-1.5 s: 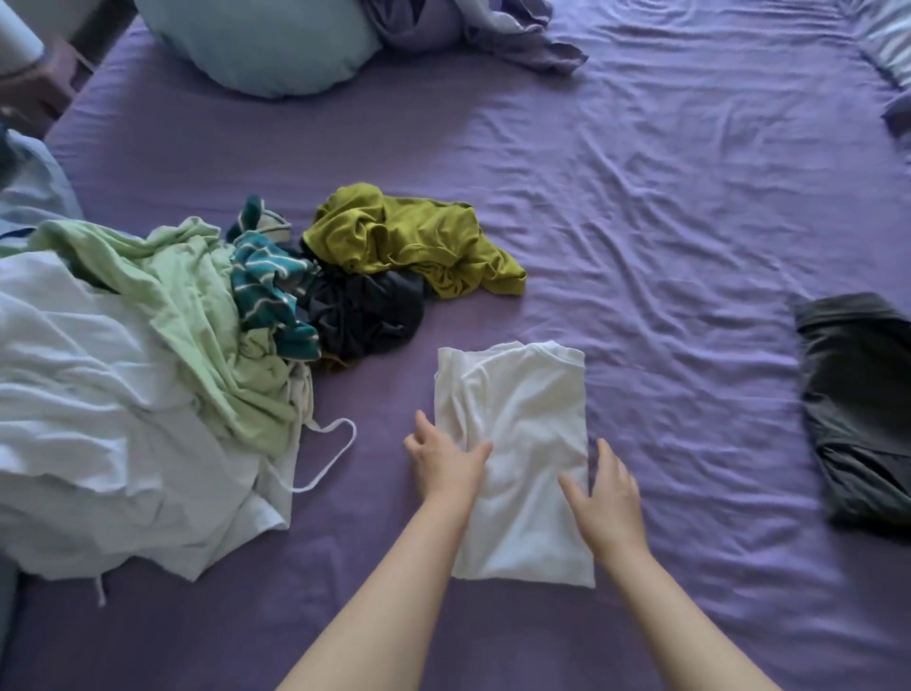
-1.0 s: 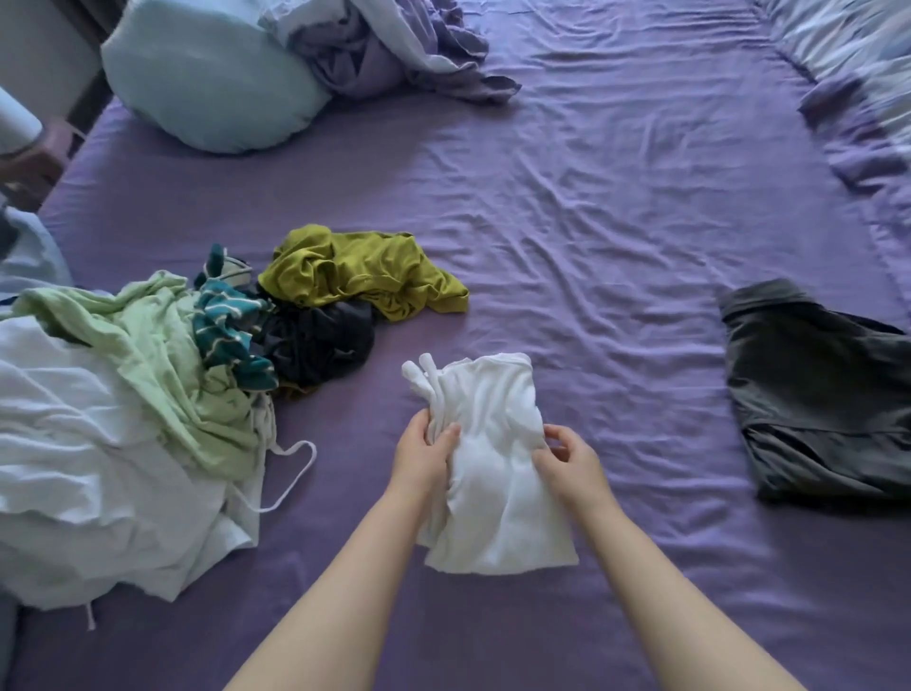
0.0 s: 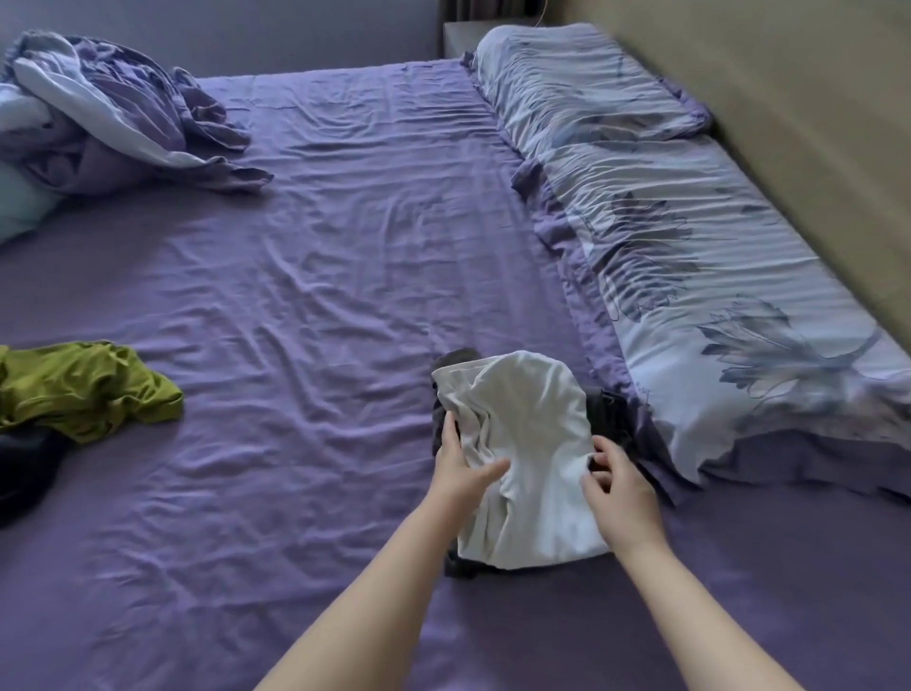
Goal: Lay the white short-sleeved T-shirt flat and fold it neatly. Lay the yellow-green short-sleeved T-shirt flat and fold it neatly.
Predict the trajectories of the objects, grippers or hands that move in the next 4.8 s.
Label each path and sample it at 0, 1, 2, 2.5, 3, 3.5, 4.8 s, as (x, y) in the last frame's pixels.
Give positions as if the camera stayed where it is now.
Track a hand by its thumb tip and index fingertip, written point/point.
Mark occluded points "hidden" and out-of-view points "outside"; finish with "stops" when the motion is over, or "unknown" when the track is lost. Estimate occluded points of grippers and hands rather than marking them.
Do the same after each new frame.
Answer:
folded white T-shirt: (530, 459) (504, 498) stops
yellow-green T-shirt: (71, 388) (71, 388) (71, 388) (49, 385) outside outside hidden
left hand: (509, 461)/(457, 407) (346, 583)/(328, 584) outside outside outside outside unknown
right hand: (587, 475)/(590, 440) (399, 577)/(408, 540) (11, 470)/(48, 430) (66, 413)/(73, 356) outside outside unknown

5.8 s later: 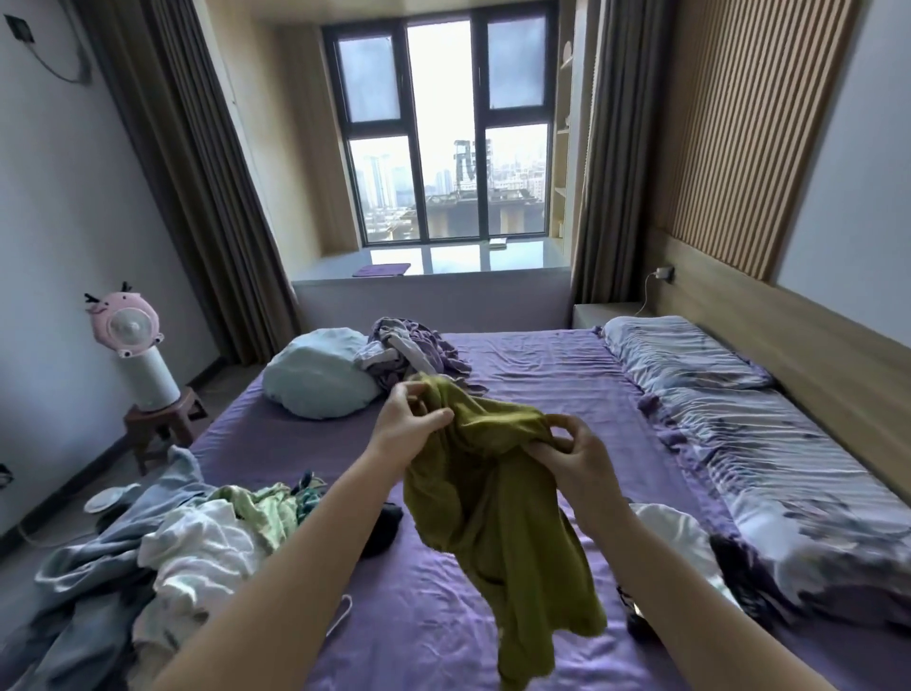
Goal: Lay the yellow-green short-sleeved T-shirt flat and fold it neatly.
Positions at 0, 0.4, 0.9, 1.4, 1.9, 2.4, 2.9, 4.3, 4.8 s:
yellow-green T-shirt: (501, 513) (501, 562) (500, 543) (530, 538) (485, 531) (506, 567) (505, 563) (476, 564) (498, 591)
left hand: (453, 411)/(428, 388) (501, 493)/(471, 441) (489, 449)/(470, 413) (500, 458)/(488, 468) (491, 420)/(493, 425) (475, 474)/(476, 481) (479, 420)/(496, 435) (441, 478)/(432, 467) (491, 484)/(492, 491)
right hand: (523, 442)/(534, 423) (486, 438)/(479, 422) (518, 474)/(517, 468) (558, 429)/(563, 442) (542, 440)/(544, 448) (501, 418)/(500, 445) (535, 482)/(520, 469) (480, 446)/(476, 453) (522, 485)/(531, 465)

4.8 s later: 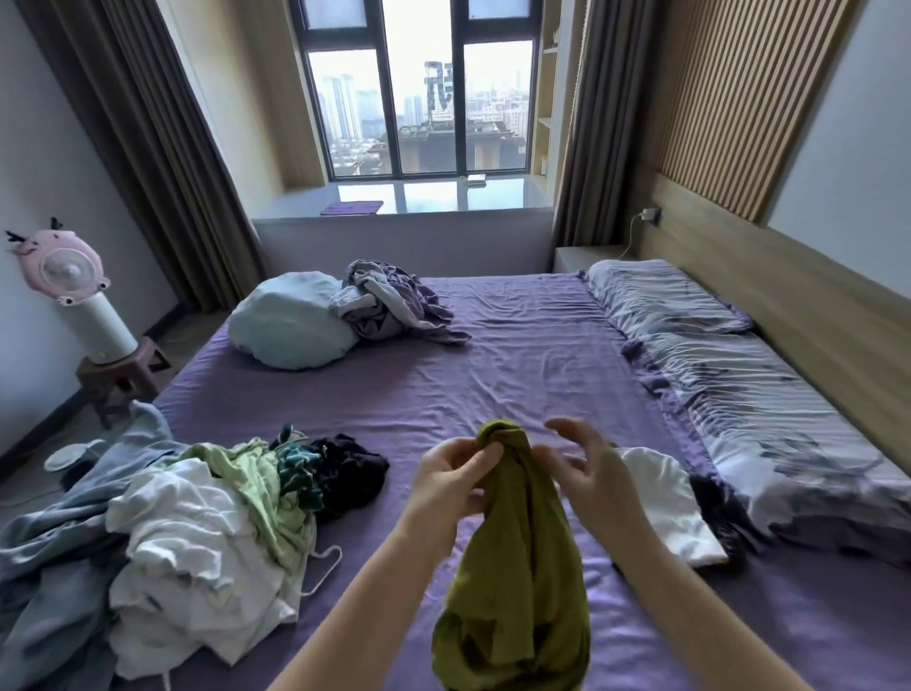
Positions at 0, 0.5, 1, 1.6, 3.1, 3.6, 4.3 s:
yellow-green T-shirt: (512, 563) (514, 553) (524, 544) (498, 554) (476, 529) (454, 506) (453, 507)
left hand: (499, 447)/(499, 454) (499, 469)/(480, 434) (514, 434)/(510, 433) (466, 450)/(438, 429) (483, 383)/(477, 407) (457, 387)/(471, 390) (436, 432)/(438, 401)
right hand: (533, 447)/(542, 425) (538, 463)/(526, 451) (562, 419)/(540, 426) (525, 430)/(520, 437) (511, 429)/(518, 409) (493, 396)/(499, 385) (505, 371)/(503, 366)

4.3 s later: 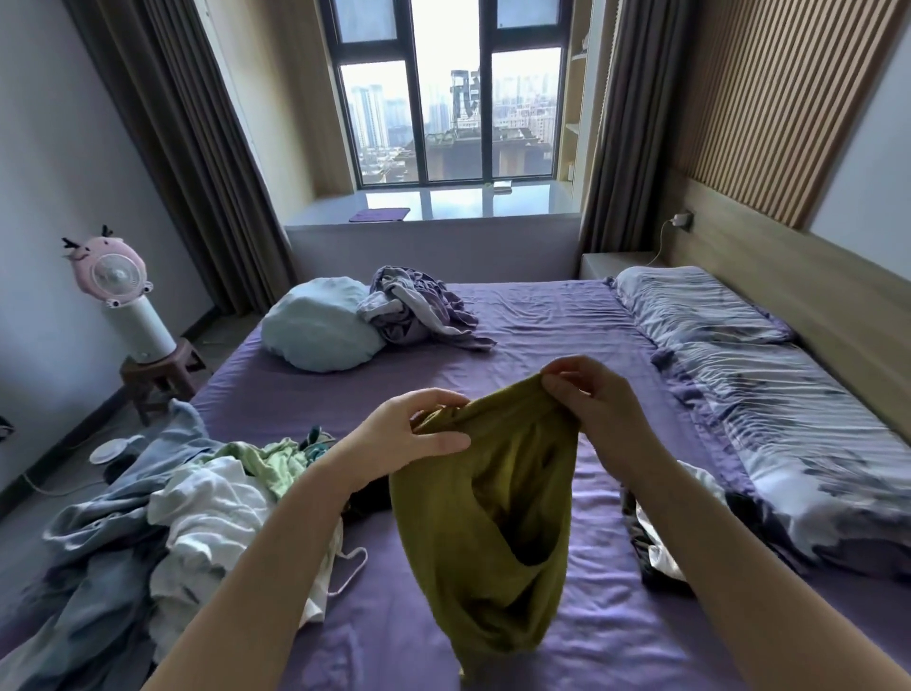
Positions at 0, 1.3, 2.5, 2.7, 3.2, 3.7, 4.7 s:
yellow-green T-shirt: (487, 513) (455, 523) (516, 572) (522, 547) (473, 528) (477, 545) (479, 531)
left hand: (471, 437)/(473, 407) (519, 448)/(495, 382) (557, 465)/(530, 432) (504, 423)/(506, 428) (469, 386)/(480, 391) (473, 438)/(468, 437) (409, 461)/(406, 444)
right hand: (540, 379)/(539, 373) (520, 361)/(517, 364) (527, 410)/(540, 415) (565, 402)/(581, 404) (518, 523)/(515, 506) (579, 441)/(576, 442) (615, 429)/(601, 422)

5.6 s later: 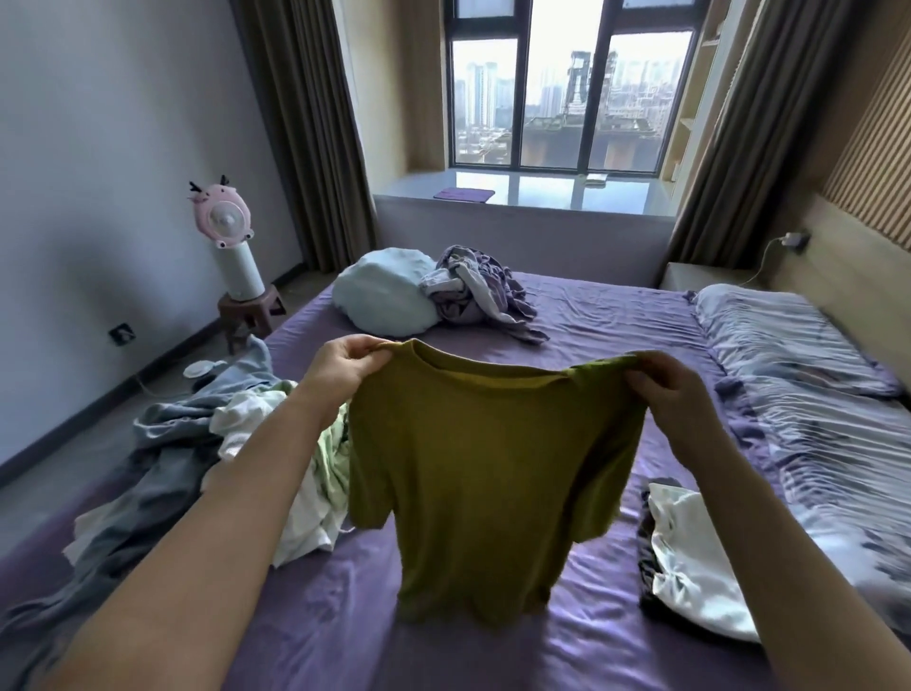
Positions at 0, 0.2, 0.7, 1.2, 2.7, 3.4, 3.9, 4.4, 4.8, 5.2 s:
yellow-green T-shirt: (481, 477) (467, 475) (383, 522) outside (474, 531) (486, 559) (507, 551) (485, 533) (471, 543) (470, 573)
left hand: (393, 350)/(398, 346) (385, 343)/(381, 340) (271, 332)/(292, 325) (270, 373)/(268, 378) (446, 427)/(442, 429) (549, 498)/(570, 495) (566, 488)/(574, 493) (572, 531)/(577, 513) (590, 576)/(591, 524) (522, 543)/(529, 516)
right hand: (624, 375)/(617, 361) (612, 374)/(608, 366) (663, 411)/(649, 380) (687, 507)/(679, 526) (559, 454)/(560, 462) (557, 582)/(566, 573) (602, 548)/(615, 560) (641, 555)/(648, 545) (639, 581)/(641, 560) (548, 555)/(550, 535)

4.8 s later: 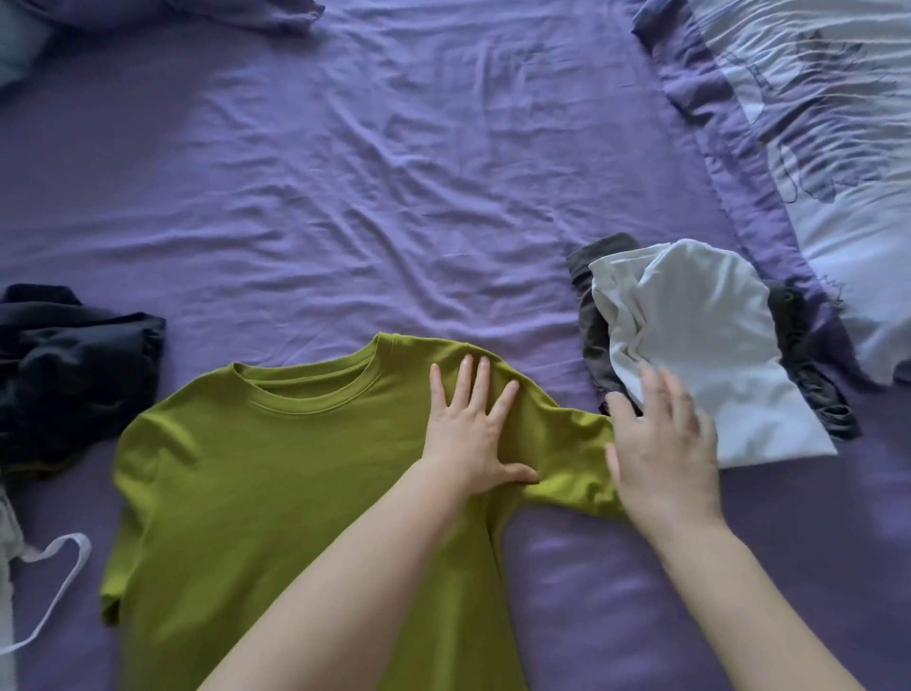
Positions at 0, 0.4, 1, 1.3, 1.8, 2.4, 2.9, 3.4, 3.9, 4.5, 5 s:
yellow-green T-shirt: (306, 549) (332, 587) (320, 572) (288, 581) (289, 576) (300, 570) (334, 557) (334, 558) (348, 549) (393, 575) (393, 575)
left hand: (536, 468)/(513, 373) (408, 471)/(404, 414) (148, 477)/(135, 455) (146, 474)/(116, 466) (13, 556)/outside outside outside outside outside (139, 576)/(111, 510) outside
right hand: (622, 458)/(620, 420) (459, 476)/(453, 435) (169, 476)/(149, 439) (136, 427)/(119, 413) (165, 392)/(159, 393) (159, 416)/(144, 403) (98, 535)/(125, 459) (60, 550)/(78, 475) (36, 560)/(80, 475) (149, 589)/(180, 496) outside

